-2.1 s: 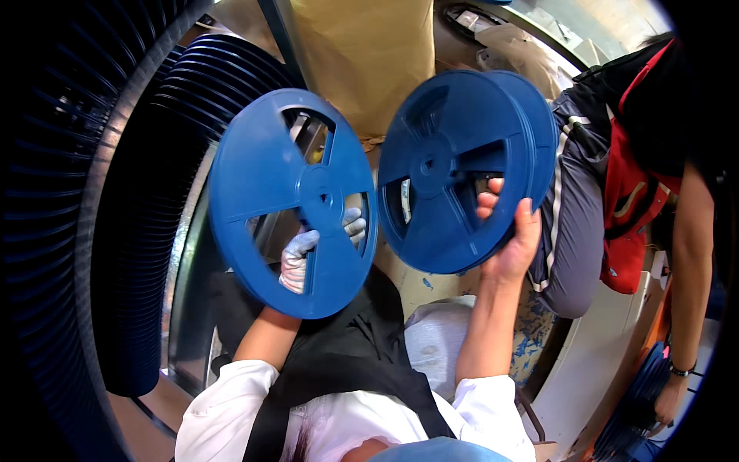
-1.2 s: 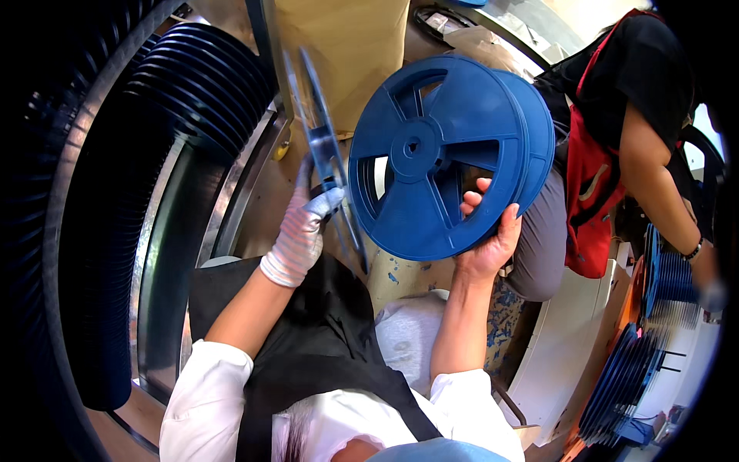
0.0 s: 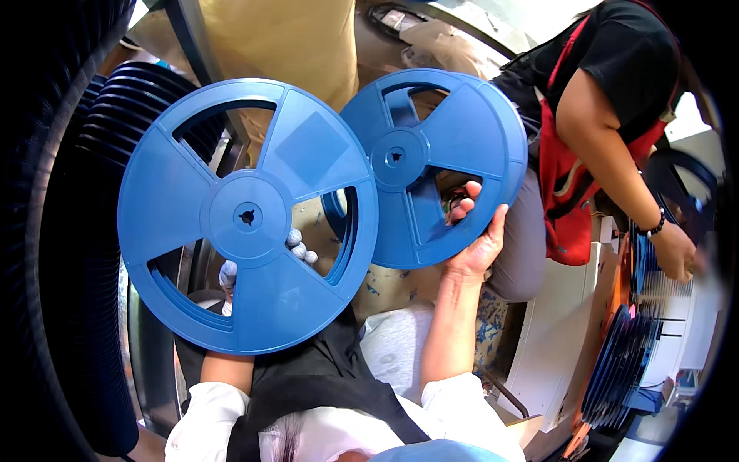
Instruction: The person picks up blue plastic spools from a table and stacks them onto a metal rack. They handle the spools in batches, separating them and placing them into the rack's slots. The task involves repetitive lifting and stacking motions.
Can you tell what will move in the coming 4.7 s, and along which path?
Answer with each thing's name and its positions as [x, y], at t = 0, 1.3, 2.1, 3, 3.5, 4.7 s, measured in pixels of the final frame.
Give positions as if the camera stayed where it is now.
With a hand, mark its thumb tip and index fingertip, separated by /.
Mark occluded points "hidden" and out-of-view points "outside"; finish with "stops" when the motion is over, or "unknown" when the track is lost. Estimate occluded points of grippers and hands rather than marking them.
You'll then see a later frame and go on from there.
pair of blue plastic spools: [247, 216] [137, 260] [133, 181] [137, 185] [126, 186] hidden
pair of blue plastic spools: [418, 165] [364, 176] [347, 176] [360, 159] [347, 182] [387, 193]
left hand: [233, 267]/[289, 222] [163, 255]/[167, 235] [119, 183]/[134, 170] [126, 193]/[147, 180] [241, 239]/[205, 206] [215, 377]/[228, 324]
right hand: [510, 207]/[477, 184] [439, 182]/[414, 165] [418, 176]/[397, 163] [466, 183]/[432, 164] [474, 199]/[448, 187] [496, 203]/[463, 180]

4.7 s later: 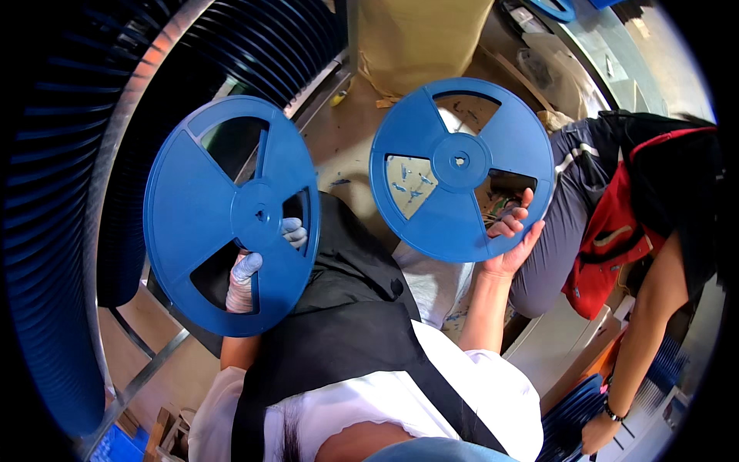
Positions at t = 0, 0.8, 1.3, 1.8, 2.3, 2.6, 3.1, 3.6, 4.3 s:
pair of blue plastic spools: [462, 167] [320, 208] [259, 222] [229, 170] [221, 119] [226, 89] [228, 96] [250, 92] hidden
left hand: [258, 253]/[285, 215] [314, 243]/[356, 226] [249, 239]/[287, 217] [246, 172]/[261, 165] [238, 118]/[241, 111] [217, 83]/[234, 75] [212, 93]/[228, 88] [265, 220]/[266, 191] [294, 166]/[303, 159]
right hand: [543, 221]/[527, 189] [338, 287]/[330, 245] [477, 191]/[471, 180] [457, 204]/[457, 196] [450, 204]/[450, 195] [448, 205]/[448, 196] [448, 205]/[447, 197] [453, 216]/[448, 207] [389, 328]/[393, 326]

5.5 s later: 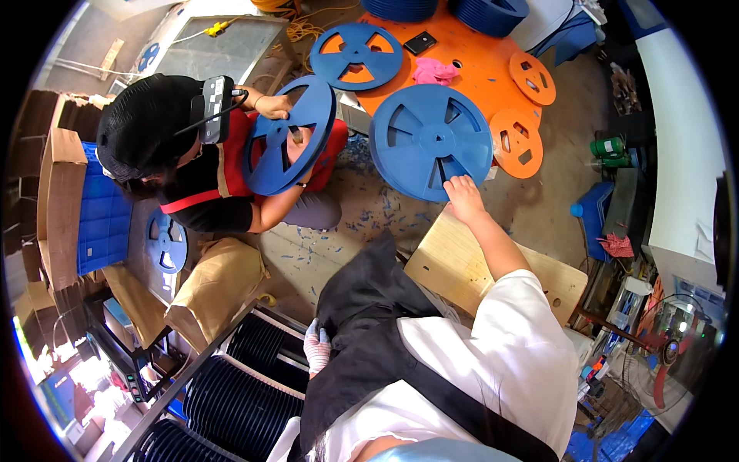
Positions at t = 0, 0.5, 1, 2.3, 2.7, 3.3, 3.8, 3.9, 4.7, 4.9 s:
stack of blue plastic spools: [434, 139] [427, 138] [425, 130] [433, 125] [460, 124] [438, 277] [296, 318] [290, 315] [284, 273] [276, 280]
left hand: [319, 329]/[315, 320] [308, 331]/[305, 322] [310, 333]/[307, 324] [321, 338]/[318, 331] [326, 333]/[325, 326] [328, 323]/[325, 317] [336, 326]/[333, 321] [335, 333]/[331, 329] [284, 301]/[273, 301] [276, 319]/[267, 320]
right hand: [449, 206]/[447, 187] [423, 204]/[424, 184] [402, 193]/[409, 168] [422, 189]/[427, 173] [454, 175]/[457, 160] [503, 281]/[484, 264] [323, 324]/[322, 313] [309, 310]/[311, 305] [298, 267]/[293, 263] [291, 272]/[285, 268]

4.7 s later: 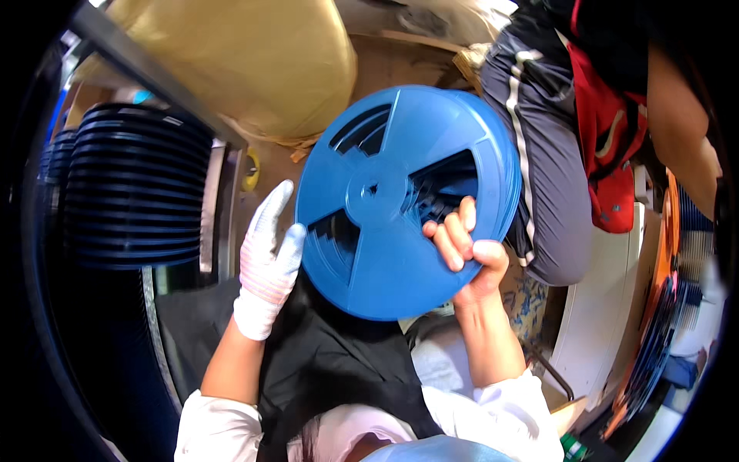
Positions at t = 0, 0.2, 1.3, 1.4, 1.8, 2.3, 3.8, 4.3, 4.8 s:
stack of blue plastic spools: [402, 199] [376, 185] [407, 228] [423, 220] [446, 184] [422, 176] [447, 194] [406, 202] [382, 226]
bunch of blue plastic spools: hidden hidden [248, 207] [251, 216] [246, 217] [234, 224] [366, 196] [288, 206] [320, 228]
left hand: [301, 223]/[284, 186] [236, 221]/[219, 190] [254, 228]/[288, 211] [244, 231]/[290, 210] [232, 234]/[296, 210] [256, 237]/[267, 219] [378, 241]/[306, 186] [319, 230]/[318, 207] [337, 261]/[357, 236]
right hand: [481, 245]/[470, 220] [477, 232]/[468, 204] [436, 225]/[409, 216] [456, 220]/[426, 215] [530, 224]/[482, 212] [549, 223]/[511, 205] [496, 272]/[453, 256] [509, 281]/[471, 258] [375, 337]/[346, 276]

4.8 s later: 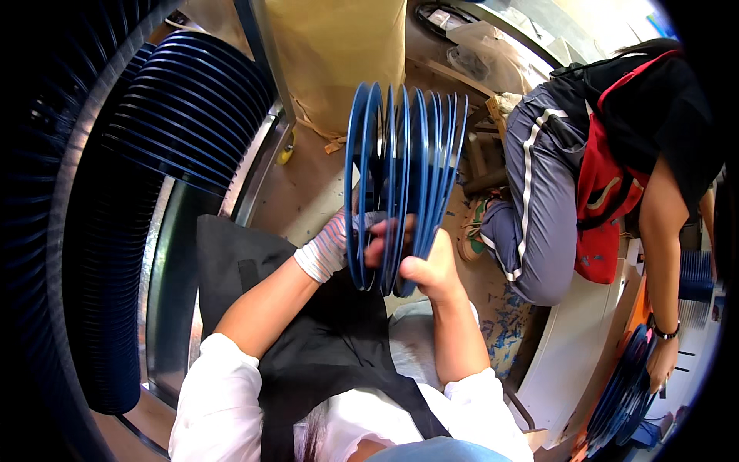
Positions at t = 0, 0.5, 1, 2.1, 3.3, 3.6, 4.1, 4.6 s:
stack of blue plastic spools: [430, 185] [470, 183] [489, 171] [428, 188] [427, 194] [412, 189] [456, 217] [473, 183]
bunch of blue plastic spools: [369, 187] [322, 170] [308, 170] [335, 169] [319, 169] [338, 182] [332, 188] [340, 192]
left hand: [378, 214]/[394, 205] [305, 192]/[356, 190] [289, 201]/[347, 188] [343, 201]/[371, 225] [323, 193]/[364, 209] [366, 233]/[380, 226] [342, 204]/[365, 201] [343, 208]/[366, 201]
right hand: [407, 261]/[384, 225] [495, 205]/[473, 189] [540, 246]/[521, 224] [381, 270]/[373, 250] [382, 279]/[371, 256] [372, 275]/[367, 257] [457, 230]/[433, 218] [410, 216]/[427, 193]

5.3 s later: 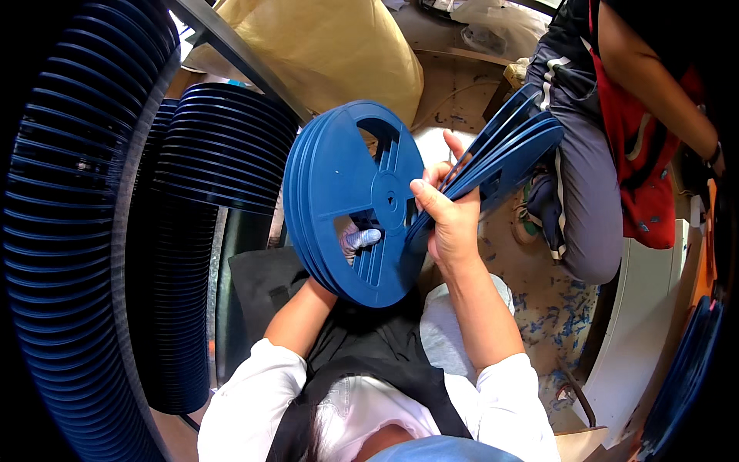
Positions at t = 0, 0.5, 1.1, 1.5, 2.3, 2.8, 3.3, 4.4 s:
stack of blue plastic spools: [494, 159] [480, 170] [431, 167] [400, 171] [455, 182] [451, 177] [462, 158] [441, 126]
bunch of blue plastic spools: [358, 203] [353, 206] [322, 194] [337, 201] [361, 203] [331, 202] [337, 204] [351, 205]
left hand: [366, 213]/[391, 201] [358, 217]/[381, 210] [337, 210]/[359, 200] [359, 216]/[377, 202] [354, 235]/[347, 200] [329, 229]/[344, 216] [347, 233]/[368, 208] [353, 224]/[374, 200]
right hand: [413, 187]/[441, 138] [439, 190]/[447, 168] [408, 252]/[401, 221] [386, 250]/[383, 228] [428, 211]/[432, 196] [431, 217]/[436, 200] [467, 189]/[467, 183] [447, 178]/[447, 171]

